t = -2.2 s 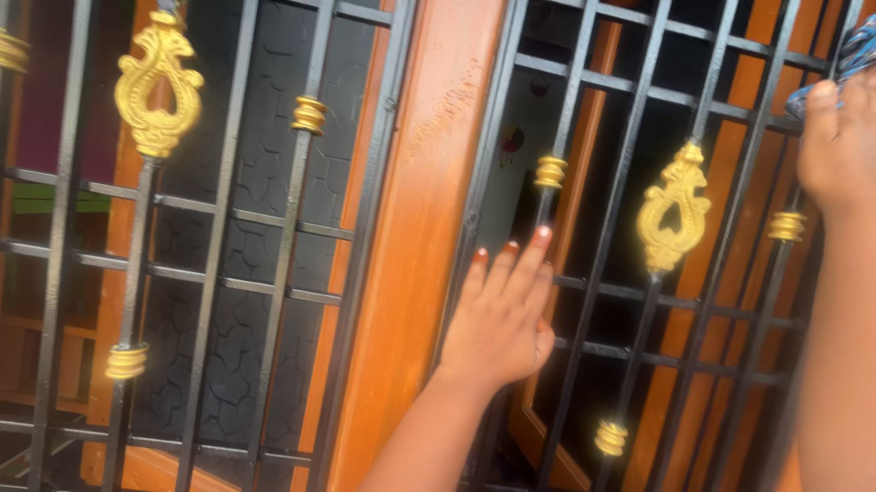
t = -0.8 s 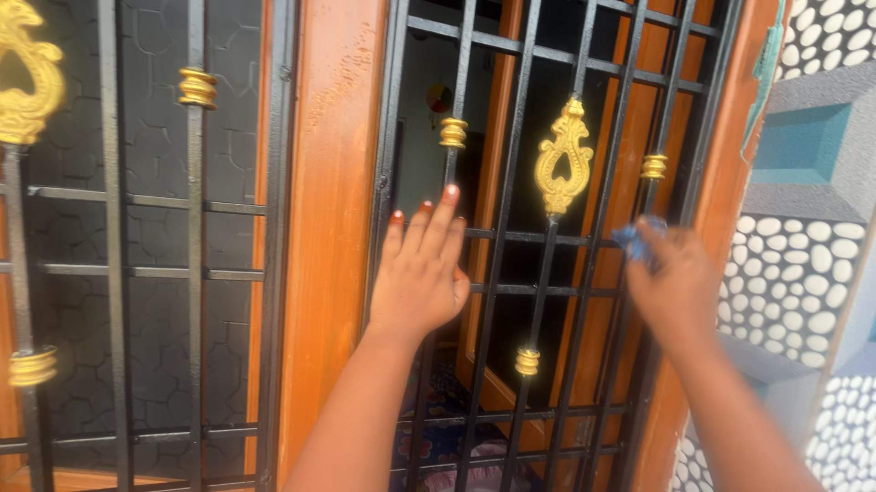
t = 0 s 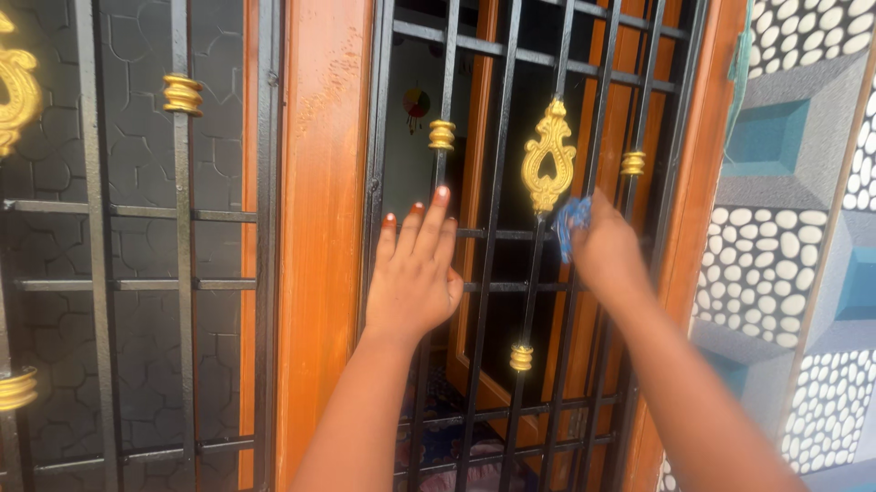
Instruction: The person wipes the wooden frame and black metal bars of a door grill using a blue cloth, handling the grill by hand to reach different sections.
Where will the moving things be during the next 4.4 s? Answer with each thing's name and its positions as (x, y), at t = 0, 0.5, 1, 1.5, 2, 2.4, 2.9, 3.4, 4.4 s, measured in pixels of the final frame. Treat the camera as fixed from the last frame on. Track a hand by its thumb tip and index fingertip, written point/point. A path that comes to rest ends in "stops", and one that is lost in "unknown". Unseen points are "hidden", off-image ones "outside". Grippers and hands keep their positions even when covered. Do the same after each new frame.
blue patterned cloth: (572, 224) (545, 122) (541, 146) (510, 191) (426, 112) (419, 218) (411, 233) (411, 321) (459, 428)
left hand: (443, 268)/(441, 219) (449, 268)/(446, 216) (454, 273)/(449, 221) (436, 319)/(438, 260) (425, 323)/(411, 267) (421, 330)/(392, 268) (370, 345)/(381, 287) (379, 346)/(377, 283) (365, 340)/(376, 283)
right hand: (576, 219)/(598, 175) (530, 160)/(544, 114) (537, 145)/(565, 102) (514, 216)/(518, 164) (416, 127)/(422, 80) (401, 256)/(405, 212) (400, 240)/(422, 192) (400, 364)/(399, 323) (454, 469)/(441, 441)

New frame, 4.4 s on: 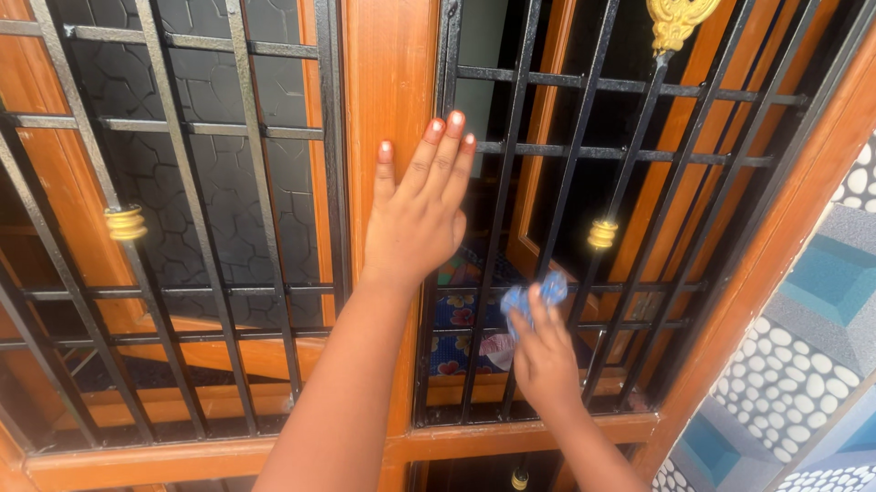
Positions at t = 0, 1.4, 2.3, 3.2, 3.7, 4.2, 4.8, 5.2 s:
blue patterned cloth: (534, 299) (606, 328) (404, 444) (319, 475) (308, 449) (314, 458) (284, 456) (342, 428)
left hand: (447, 200)/(466, 132) (459, 262)/(463, 207) (375, 436)/(363, 405) (287, 454)/(310, 442) (260, 439)/(247, 411) (300, 464)/(304, 442) (246, 464)/(256, 441) outside
right hand: (525, 336)/(514, 309) (602, 352)/(622, 305) (424, 438)/(418, 411) (327, 445)/(328, 413) (334, 445)/(339, 418) (333, 444)/(314, 445) (295, 462)/(304, 437) (343, 449)/(358, 408)

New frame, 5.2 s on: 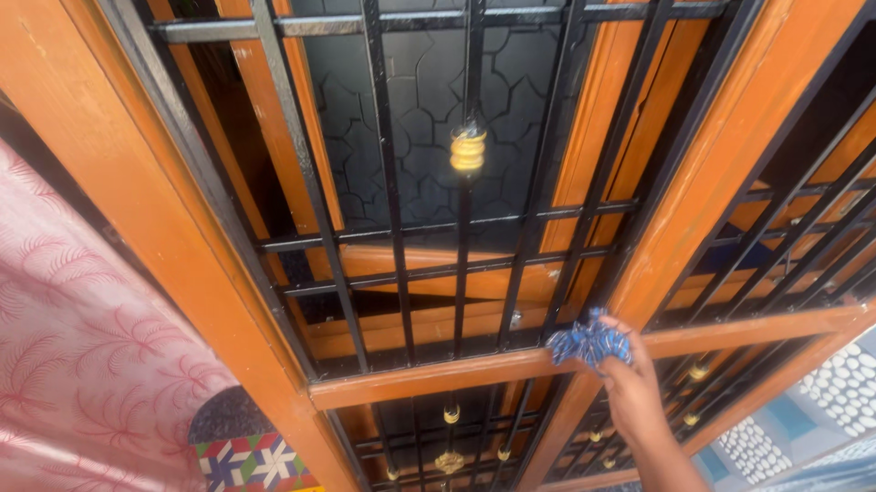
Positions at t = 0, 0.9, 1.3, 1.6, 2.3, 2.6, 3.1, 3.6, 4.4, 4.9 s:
blue patterned cloth: (590, 342) (569, 328) (575, 295) (557, 320) (556, 322) (562, 328) (558, 330) (553, 337) (546, 358) (551, 361)
left hand: outside/(598, 459) (583, 458)/(594, 420) (586, 338)/(593, 304) (539, 241)/(536, 185) (535, 236)/(535, 182) (533, 232)/(533, 176) (531, 232)/(532, 176) (534, 233)/(534, 177) stops
right hand: (602, 362)/(603, 321) (576, 338)/(588, 316) (557, 324)/(569, 305) (548, 364)/(565, 328) (563, 381)/(561, 323) (570, 376)/(574, 337) (553, 369)/(566, 343) (564, 344)/(563, 326) (559, 373)/(562, 327) (574, 367)/(560, 329)

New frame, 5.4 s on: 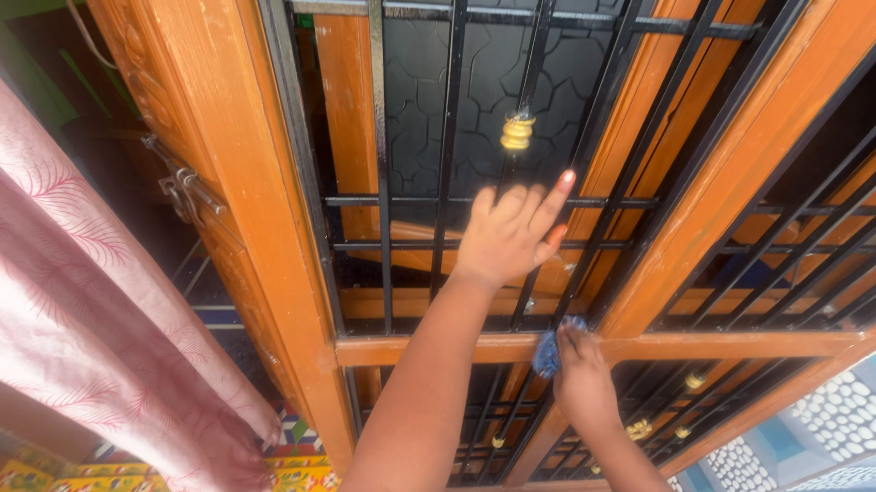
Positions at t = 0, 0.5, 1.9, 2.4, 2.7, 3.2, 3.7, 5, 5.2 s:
blue patterned cloth: (553, 348) (507, 342) (500, 345) (509, 343) (511, 360) (515, 325) (530, 319) (526, 386) (515, 367)
left hand: (559, 227)/(564, 173) (558, 225)/(563, 173) (554, 226)/(557, 173) (556, 225)/(560, 174) (554, 228)/(560, 176) (550, 226)/(558, 176) (552, 230)/(559, 179) (548, 243)/(560, 181) (530, 248)/(561, 194)
right hand: (570, 366)/(562, 326) (529, 349)/(525, 312) (521, 354)/(540, 294) (529, 346)/(533, 296) (531, 369)/(518, 324) (515, 353)/(520, 328) (538, 337)/(532, 308) (527, 393)/(523, 377) (518, 356)/(522, 338)

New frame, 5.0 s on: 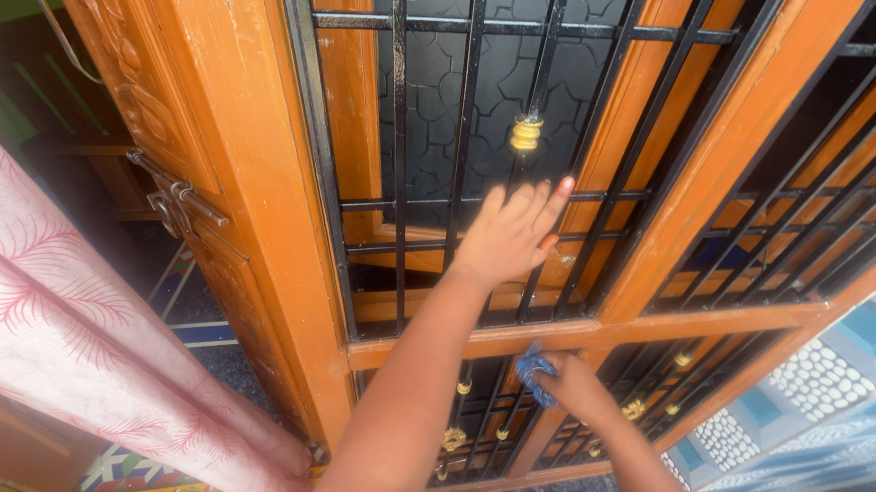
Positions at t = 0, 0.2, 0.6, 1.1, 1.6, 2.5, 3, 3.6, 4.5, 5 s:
blue patterned cloth: (535, 373) (524, 355) (508, 307) (496, 325) (489, 333) (485, 314) (491, 319) (454, 327) (463, 333) (466, 341)
left hand: (554, 235)/(565, 176) (538, 241)/(566, 188) (514, 240)/(537, 192) (508, 236)/(525, 197) (467, 239)/(509, 210) (449, 242)/(462, 197) (452, 242)/(463, 201) (449, 241)/(459, 204) (455, 238)/(465, 203) (458, 242)/(468, 203)
right hand: (537, 380)/(531, 365) (527, 345)/(528, 327) (493, 356)/(496, 315) (501, 365)/(493, 318) (492, 369)/(489, 320) (489, 350)/(490, 311) (485, 350)/(492, 309) (464, 340)/(460, 315) (465, 358)/(452, 317) (470, 357)/(463, 306)

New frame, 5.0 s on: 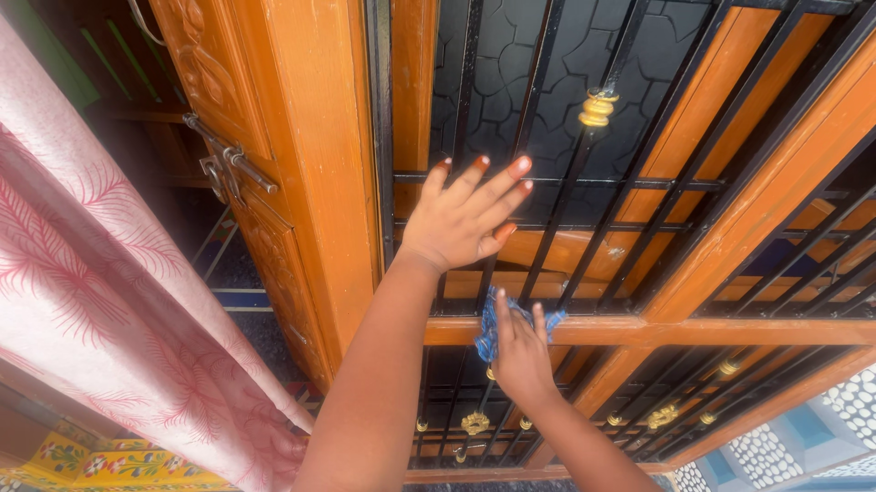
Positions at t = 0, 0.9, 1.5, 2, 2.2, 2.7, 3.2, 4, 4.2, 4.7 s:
blue patterned cloth: (504, 325) (507, 322) (523, 313) (526, 312) (498, 302) (486, 300) (484, 308) (442, 327) (438, 330) (444, 323)
right hand: (507, 342)/(504, 290) (509, 342)/(491, 307) (500, 335)/(498, 298) (560, 298)/(549, 284) (498, 313)/(501, 289) (494, 331)/(496, 295) (494, 338)/(493, 297) (459, 341)/(453, 301) (457, 339)/(450, 294) (462, 349)/(449, 304)

